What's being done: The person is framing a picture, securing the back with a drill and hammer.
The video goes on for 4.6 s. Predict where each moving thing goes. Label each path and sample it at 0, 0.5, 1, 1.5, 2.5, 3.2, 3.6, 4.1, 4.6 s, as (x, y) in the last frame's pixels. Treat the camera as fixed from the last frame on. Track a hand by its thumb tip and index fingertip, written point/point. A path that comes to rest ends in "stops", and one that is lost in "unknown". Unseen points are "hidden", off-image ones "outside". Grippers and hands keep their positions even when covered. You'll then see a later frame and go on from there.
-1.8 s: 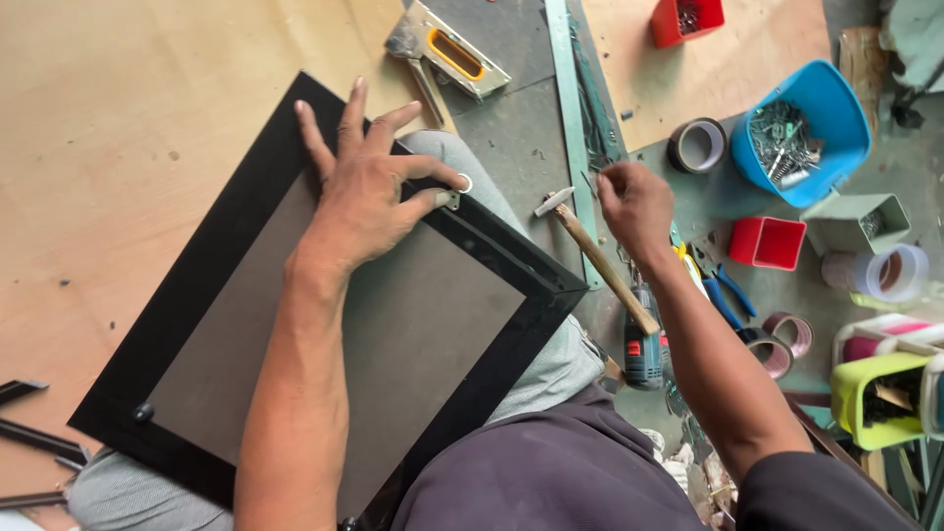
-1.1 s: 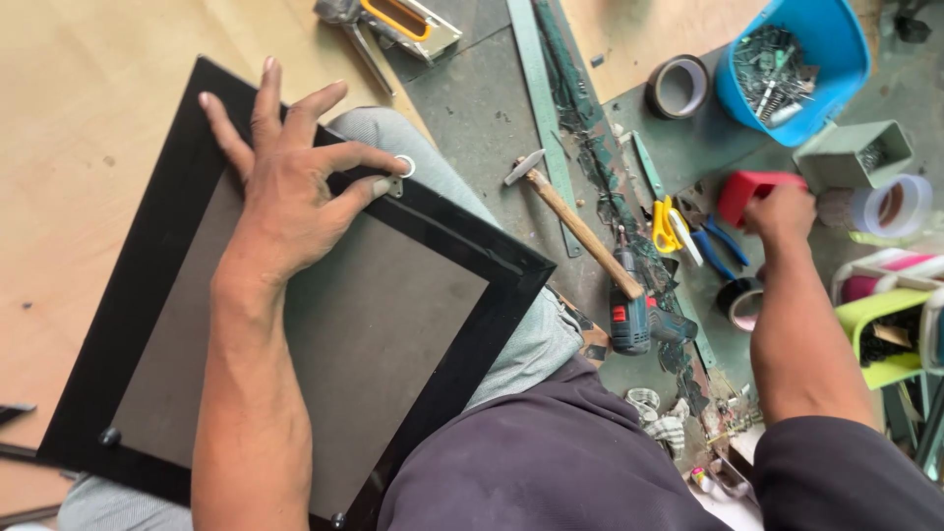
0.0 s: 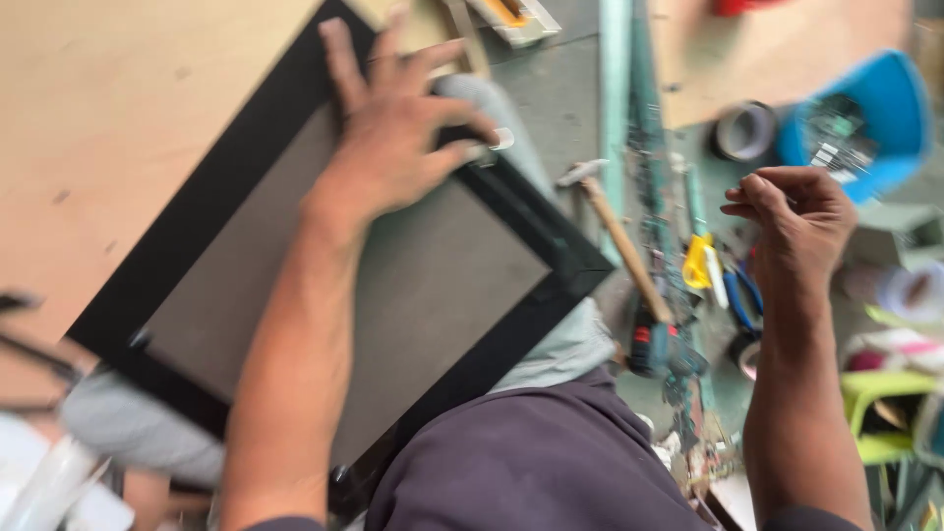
black picture frame: (339, 265) (314, 277) (309, 280) (321, 281) (305, 281) (307, 274) stops
metal ring hanger: (493, 149) (470, 154) (479, 153) (474, 149) (472, 146) (473, 144) (467, 143) stops
right hand: (754, 180)/(756, 183) (502, 169)/(497, 160) (480, 164)/(477, 157) (472, 167)/(468, 159) (462, 168)/(464, 158) (470, 167)/(465, 153) (464, 162)/(460, 151) stops

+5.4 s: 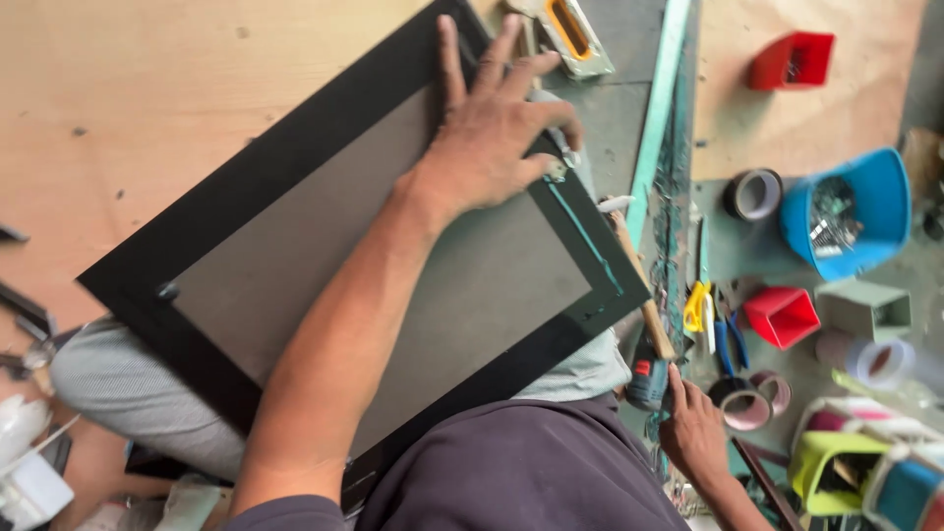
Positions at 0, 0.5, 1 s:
cordless drill: (647, 379) (674, 394) (820, 369)
right hand: (671, 416)/(675, 366) (670, 410)/(695, 363) (850, 443)/(856, 398)

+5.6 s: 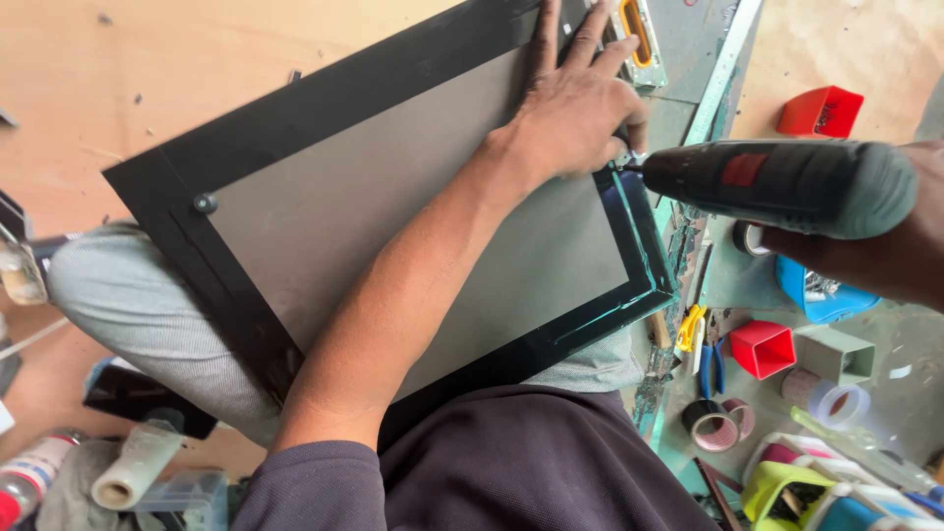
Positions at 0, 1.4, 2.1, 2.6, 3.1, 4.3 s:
black picture frame: (406, 215) (520, 172) (545, 159) (528, 166) stops
cordless drill: (774, 184) (645, 357) stops
metal ring hanger: (625, 159) (665, 131) (665, 131) (656, 135) (653, 137) (675, 140)
left hand: (611, 155)/(637, 149) (617, 120)/(665, 77) (660, 164)/(695, 154) (636, 103)/(637, 86) (622, 98)/(620, 86) (670, 135)/(671, 125)
right hand: (808, 231)/(799, 171) (688, 212)/(701, 209) (683, 185)/(691, 177) (660, 167)/(675, 129) (653, 165)/(670, 135) (698, 204)/(713, 179)

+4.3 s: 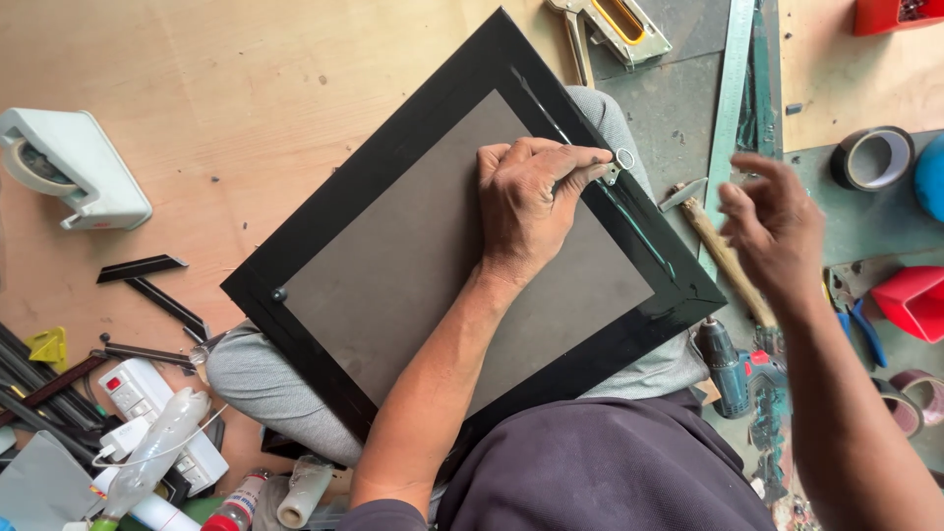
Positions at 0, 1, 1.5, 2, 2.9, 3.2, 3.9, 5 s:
black picture frame: (472, 245) (447, 249) (445, 246) (452, 253) (450, 251) (451, 250) (445, 256) (452, 240)
wooden-handled hammer: (720, 248) (766, 165) (748, 213) (757, 193) (702, 211) (706, 215) (731, 216) (699, 282)
metal ring hanger: (615, 168) (603, 166) (603, 164) (607, 171) (608, 168) (609, 169) (594, 164) (594, 164)
left hand: (605, 167)/(602, 157) (598, 174)/(597, 167) (599, 175)/(596, 168) (606, 179)/(604, 171) (608, 175)/(607, 167) (607, 175)/(606, 168) (582, 171)/(583, 156) (634, 273)/(591, 198)
right hand: (721, 192)/(735, 158) (788, 221)/(811, 185) (754, 251)/(744, 220) (775, 253)/(798, 217) (759, 261)/(757, 232) (770, 277)/(768, 251) (749, 260)/(761, 246) (778, 226)/(784, 239)

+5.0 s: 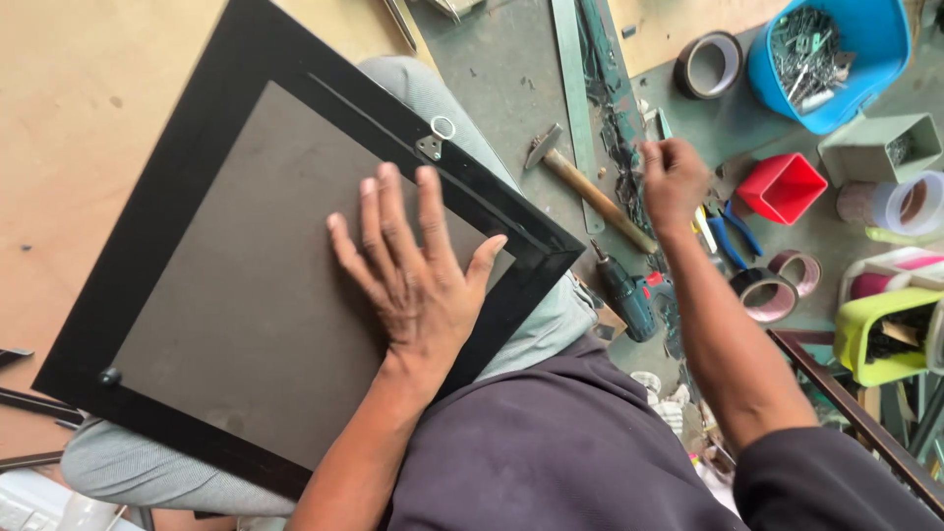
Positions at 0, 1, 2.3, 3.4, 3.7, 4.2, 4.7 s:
black picture frame: (295, 265) (296, 271) (284, 284) stops
left hand: (504, 238)/(431, 176) (495, 233)/(407, 172) (491, 227)/(406, 163) stops
right hand: (647, 142)/(655, 153) (750, 179)/(761, 179) (462, 117)/(457, 110) (414, 132)/(408, 123) stops

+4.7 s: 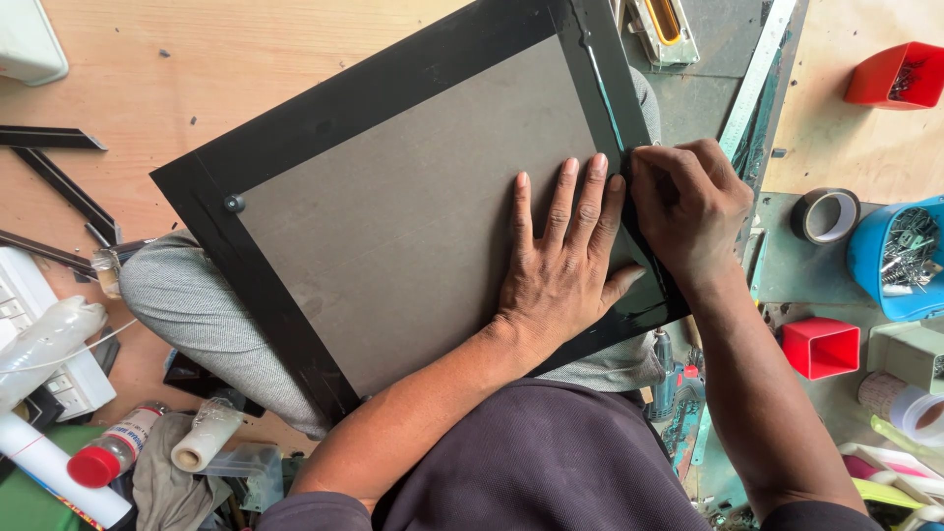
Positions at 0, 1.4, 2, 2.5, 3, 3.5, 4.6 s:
black picture frame: (425, 209) (428, 207) (456, 206) (449, 219) (447, 220) (435, 221) (430, 224)
cordless drill: (673, 381) (673, 381) (673, 381) (687, 395) (751, 313) (841, 198) (822, 190)
left hand: (640, 273)/(617, 179) (643, 280)/(619, 182) (658, 217)/(656, 136) (651, 192)/(651, 157) (646, 181)/(646, 168) (645, 176)/(646, 165) (645, 193)/(646, 153)
right hand: (637, 160)/(645, 155) (691, 167)/(724, 128) (693, 419)/(690, 370) (706, 420)/(700, 363) unknown

